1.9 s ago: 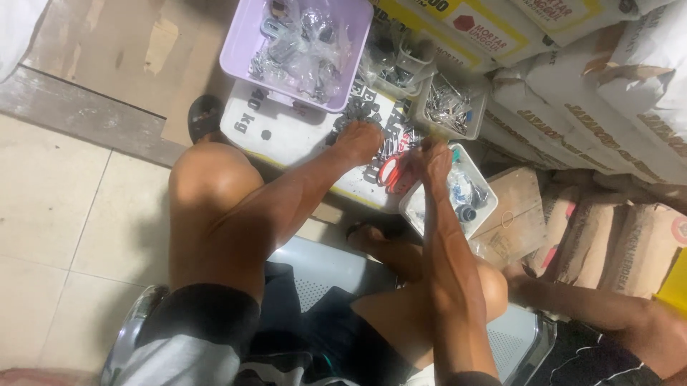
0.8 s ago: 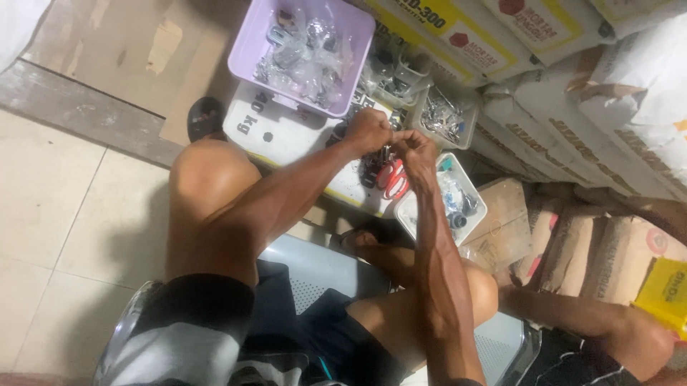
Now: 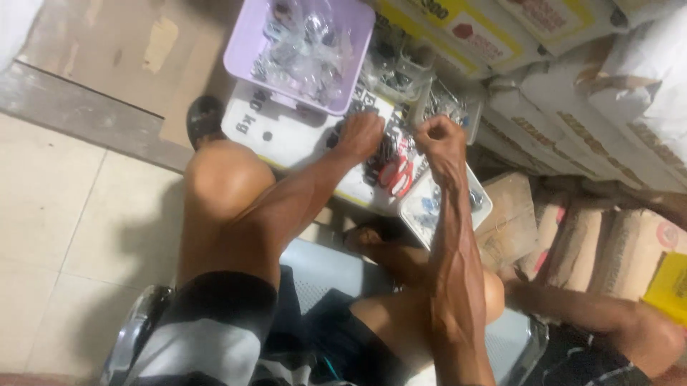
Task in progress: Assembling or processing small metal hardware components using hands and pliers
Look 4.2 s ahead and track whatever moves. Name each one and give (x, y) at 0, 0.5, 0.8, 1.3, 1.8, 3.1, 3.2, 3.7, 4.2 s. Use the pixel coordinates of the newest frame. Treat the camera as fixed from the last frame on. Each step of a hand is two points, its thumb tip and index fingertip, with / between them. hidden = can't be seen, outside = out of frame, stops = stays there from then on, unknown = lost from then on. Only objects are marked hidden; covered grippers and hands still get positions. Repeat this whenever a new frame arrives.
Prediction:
metal roofing nail: hidden hidden hidden hidden hidden hidden hidden (404, 120) (391, 134)
left hand: (373, 132)/(374, 133) (368, 139)/(367, 131) (365, 145)/(368, 142) (391, 122)/(390, 125) (393, 129)/(385, 133) (371, 137)/(370, 136) (369, 137)/(369, 138) (401, 107)/(404, 108) (384, 136)/(382, 134)
right hand: (417, 134)/(419, 131) (407, 142)/(410, 135) (402, 147)/(408, 147) (402, 131)/(402, 123) (402, 130)/(399, 128) (405, 142)/(407, 140) (409, 140)/(408, 141) (395, 124)/(394, 123) (386, 142)/(389, 142)

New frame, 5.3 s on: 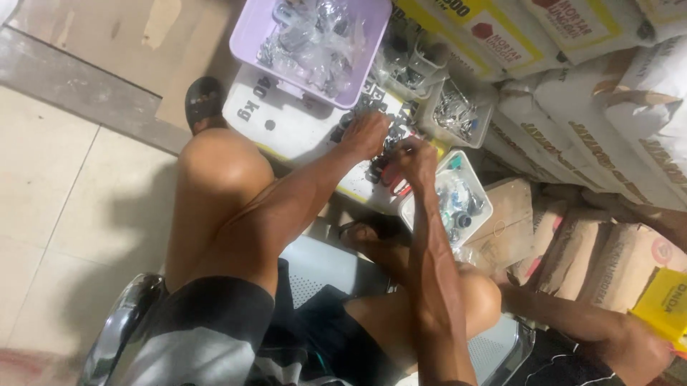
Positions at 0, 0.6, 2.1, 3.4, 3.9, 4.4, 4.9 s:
left hand: (381, 132)/(381, 133) (370, 134)/(370, 139) (399, 139)/(401, 143) (366, 133)/(363, 140) (366, 154)/(370, 143) (388, 142)/(394, 111) (363, 142)/(358, 139)
right hand: (400, 151)/(393, 150) (416, 138)/(421, 138) (411, 125)/(407, 136) (392, 149)/(397, 145) (409, 147)/(408, 137) (375, 136)/(384, 115) (383, 147)/(389, 136)

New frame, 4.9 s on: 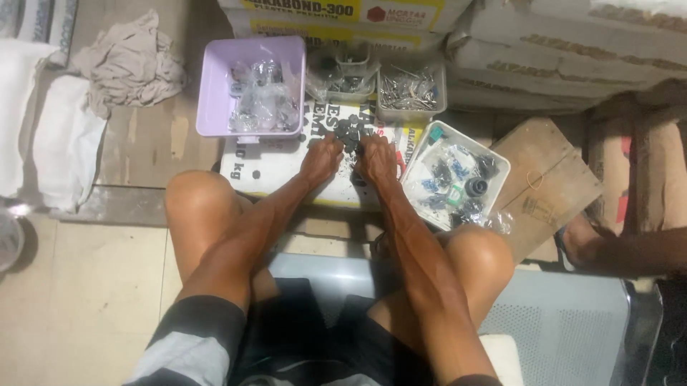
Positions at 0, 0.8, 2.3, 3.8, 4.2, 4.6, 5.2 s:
metal roofing nail: hidden hidden (355, 114) (330, 123) hidden hidden hidden
left hand: (342, 160)/(337, 159) (335, 145)/(341, 145) (347, 111)/(347, 103) (328, 120)/(332, 119) (317, 83)/(316, 90) (322, 104)/(323, 111) (328, 160)/(331, 164)
right hand: (361, 156)/(362, 145) (354, 166)/(356, 166) (361, 122)/(359, 113) (327, 127)/(328, 126) (325, 151)/(316, 145) (326, 141)/(327, 152) (357, 163)/(354, 153)

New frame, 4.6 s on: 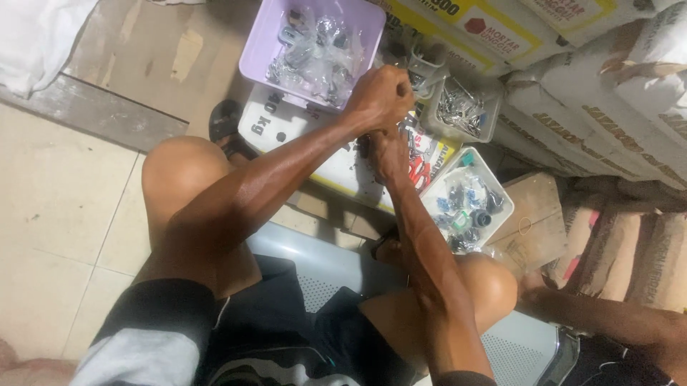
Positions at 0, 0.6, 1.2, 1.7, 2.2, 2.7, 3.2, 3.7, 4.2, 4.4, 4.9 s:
metal roofing nail: hidden hidden hidden (449, 118) (410, 116) (417, 118) hidden hidden hidden hidden hidden
left hand: (406, 94)/(407, 102) (376, 148)/(375, 153) (386, 143)/(382, 153) (409, 109)/(410, 101) (406, 104)/(408, 99) (409, 113)/(418, 110) (389, 140)/(385, 131) (365, 152)/(362, 148) (371, 156)/(370, 156) (375, 156)/(373, 157) (390, 132)/(392, 136)
right hand: (380, 128)/(373, 138) (393, 158)/(394, 148) (395, 150)/(401, 148) (453, 120)/(451, 109) (419, 121)/(418, 116) (416, 117)/(429, 99) (393, 145)/(396, 142) (396, 154)/(397, 152) (388, 156)/(390, 155) (388, 160)/(389, 160) (406, 142)/(405, 140)

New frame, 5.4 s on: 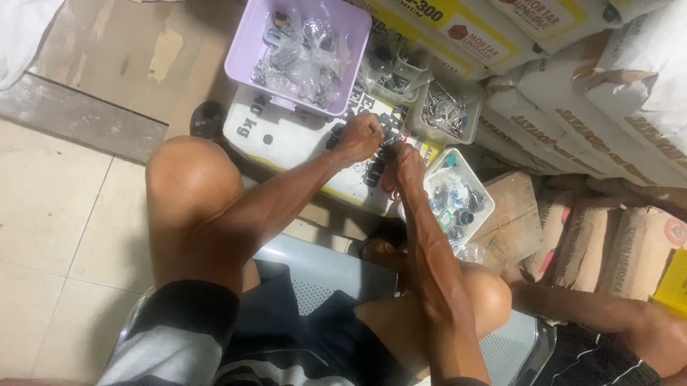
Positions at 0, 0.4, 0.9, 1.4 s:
right hand: (389, 162)/(395, 155) (405, 138)/(404, 135) (393, 142)/(392, 136) (396, 138)/(395, 132)

